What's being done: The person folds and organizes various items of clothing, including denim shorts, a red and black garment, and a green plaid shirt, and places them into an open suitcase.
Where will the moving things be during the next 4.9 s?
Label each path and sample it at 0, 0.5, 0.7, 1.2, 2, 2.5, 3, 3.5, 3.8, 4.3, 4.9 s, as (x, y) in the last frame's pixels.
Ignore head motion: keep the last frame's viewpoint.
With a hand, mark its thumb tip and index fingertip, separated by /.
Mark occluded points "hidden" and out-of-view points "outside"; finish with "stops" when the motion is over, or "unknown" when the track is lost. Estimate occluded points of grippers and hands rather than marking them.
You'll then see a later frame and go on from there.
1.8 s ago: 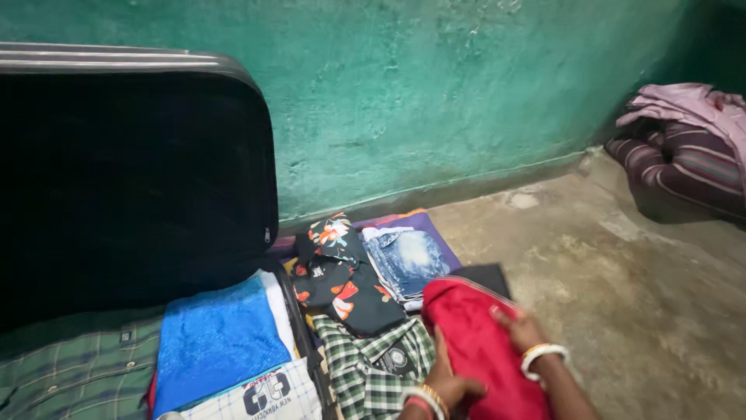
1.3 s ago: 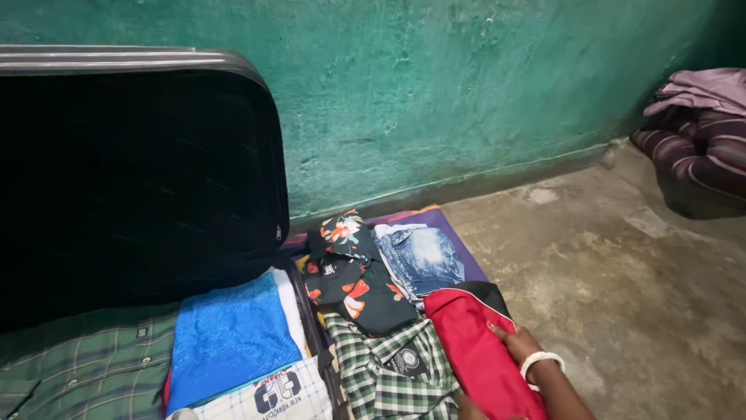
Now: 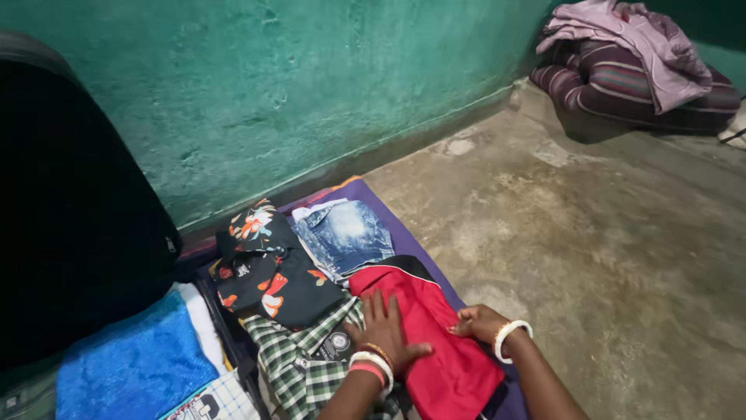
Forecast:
red and black garment: (427, 336) (421, 335) (419, 332) (413, 320) (413, 315) (414, 317) (418, 325) (408, 338) (404, 341) (374, 340) (374, 340)
left hand: (433, 352)/(389, 293) (438, 362)/(389, 303) (436, 361)/(387, 305) (366, 287)/(357, 269) (353, 268)/(345, 265) (350, 272)/(347, 263) (386, 311)/(366, 276) (426, 356)/(385, 307) (440, 375)/(386, 320) (431, 374)/(384, 322) (433, 370)/(388, 325)
right hand: (451, 330)/(457, 329) (453, 329)/(462, 332) (457, 310)/(461, 303) (396, 312)/(406, 278) (377, 336)/(404, 285) (377, 336)/(405, 286) (382, 340)/(414, 292) (432, 310)/(435, 297) (439, 300)/(445, 296) (428, 301)/(437, 281) (404, 296)/(409, 270)

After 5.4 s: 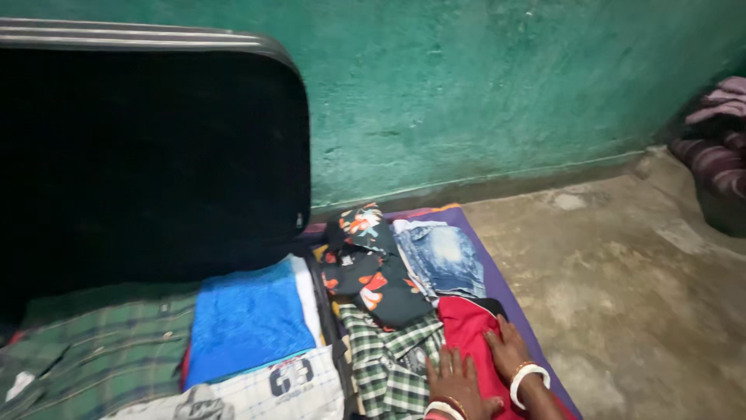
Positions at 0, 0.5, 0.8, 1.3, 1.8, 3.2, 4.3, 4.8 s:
green plaid shirt: (99, 349) (99, 349) (99, 349) (99, 349) (99, 349) (99, 349) (133, 353) (140, 351)
left hand: (499, 403)/(466, 354) (436, 371)/(421, 337) (411, 365)/(396, 325) (355, 346)/(344, 310) (280, 352)/(282, 306) (187, 366)/(193, 341) (198, 359)/(189, 350) (189, 343)/(183, 333)
right hand: (485, 329)/(499, 313) (436, 334)/(437, 320) (408, 326)/(407, 311) (359, 314)/(352, 308) (290, 320)/(281, 309) (220, 323)/(220, 321) (209, 345)/(238, 340) (211, 337)/(243, 332)

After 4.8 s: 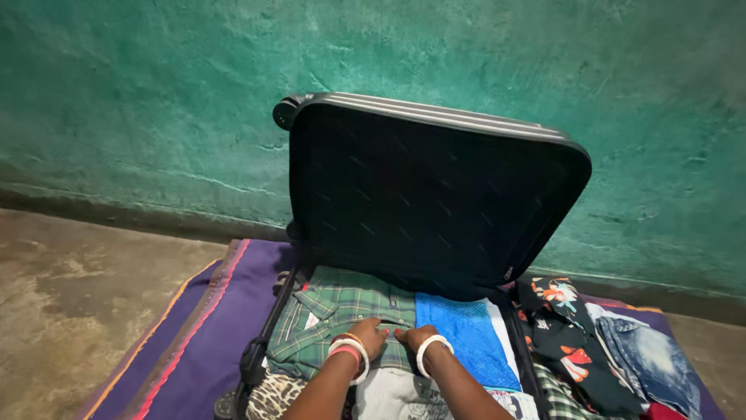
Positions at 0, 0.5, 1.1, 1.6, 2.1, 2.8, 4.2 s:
green plaid shirt: (346, 321) (348, 319) (345, 324) (344, 314) (362, 277) (368, 284) (449, 278)
left hand: (387, 330)/(378, 320) (387, 327)/(378, 322) (361, 293)/(349, 296) (345, 271)/(346, 279) (311, 251)/(344, 252) (312, 240)/(364, 238) (325, 242)/(346, 244)
right hand: (395, 332)/(413, 338) (396, 328)/(405, 324) (385, 314)/(397, 297) (373, 297)/(378, 274) (327, 262)/(329, 248) (412, 249)/(407, 242) (496, 261)/(487, 250)

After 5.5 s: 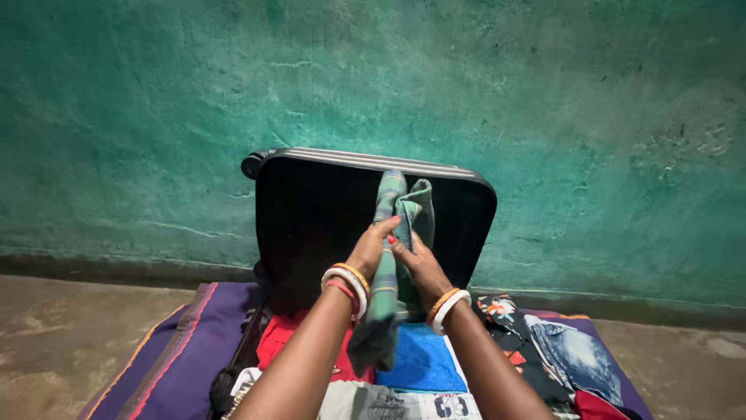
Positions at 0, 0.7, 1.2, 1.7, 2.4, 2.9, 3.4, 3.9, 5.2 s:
green plaid shirt: (392, 266) (390, 269) (376, 281) (371, 295) (374, 300) (378, 307) (384, 313) (383, 282) (374, 302)
left hand: (397, 215)/(411, 223) (368, 220)/(381, 217) (310, 200)/(335, 201) (275, 210)/(296, 211) (275, 229)/(289, 233) (301, 235)/(320, 243) (360, 233)/(375, 241) (367, 226)/(382, 233) (336, 251)/(350, 262)
right hand: (391, 240)/(389, 223) (402, 255)/(409, 250) (455, 270)/(441, 269) (481, 285)/(470, 287) (482, 268)/(470, 267) (473, 269)/(461, 267) (422, 271)/(416, 269) (378, 259)/(372, 265) (421, 253)/(412, 246)

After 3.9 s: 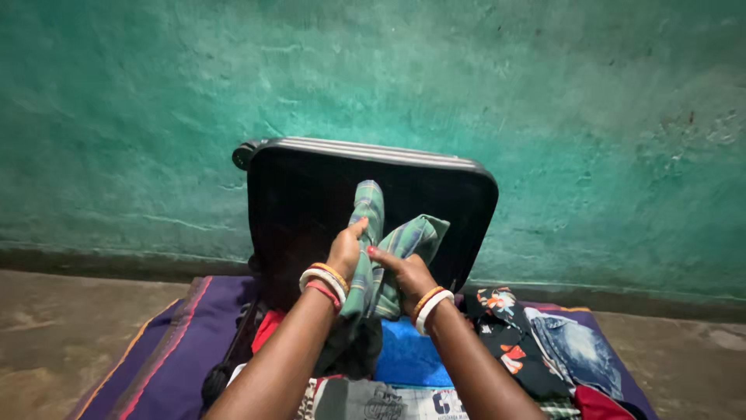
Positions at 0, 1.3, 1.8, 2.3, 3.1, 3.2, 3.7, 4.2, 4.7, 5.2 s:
green plaid shirt: (379, 274) (369, 295) (371, 298) (376, 286) (357, 289) (357, 283) (358, 279) (355, 278) (361, 266) (382, 269)
left hand: (362, 218)/(378, 225) (331, 244)/(345, 254) (349, 236)/(377, 251) (336, 283)/(358, 293) (318, 273)/(336, 278) (313, 273)/(330, 278) (313, 268)/(330, 271) (302, 263)/(318, 266) (290, 265)/(305, 266) (287, 302)/(298, 308)
right hand: (372, 252)/(367, 258) (417, 244)/(408, 237) (363, 242)/(357, 241) (314, 227)/(361, 235) (409, 235)/(403, 225) (437, 245)/(435, 236) (441, 279)/(412, 278) (427, 279)/(418, 276) (442, 259)/(433, 255) (450, 235)/(439, 222)

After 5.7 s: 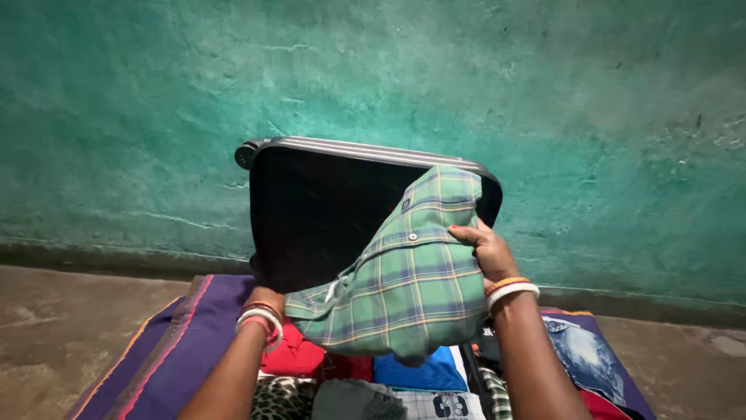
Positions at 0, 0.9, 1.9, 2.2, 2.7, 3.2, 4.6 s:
green plaid shirt: (402, 278) (379, 282) (350, 287) (353, 293) (357, 295) (345, 298) hidden
right hand: (453, 229)/(446, 208) (362, 241)/(362, 215) (381, 255)/(383, 240) (387, 269)/(395, 274) (400, 243)/(387, 245) (382, 226)/(366, 231) (426, 290)/(423, 297)

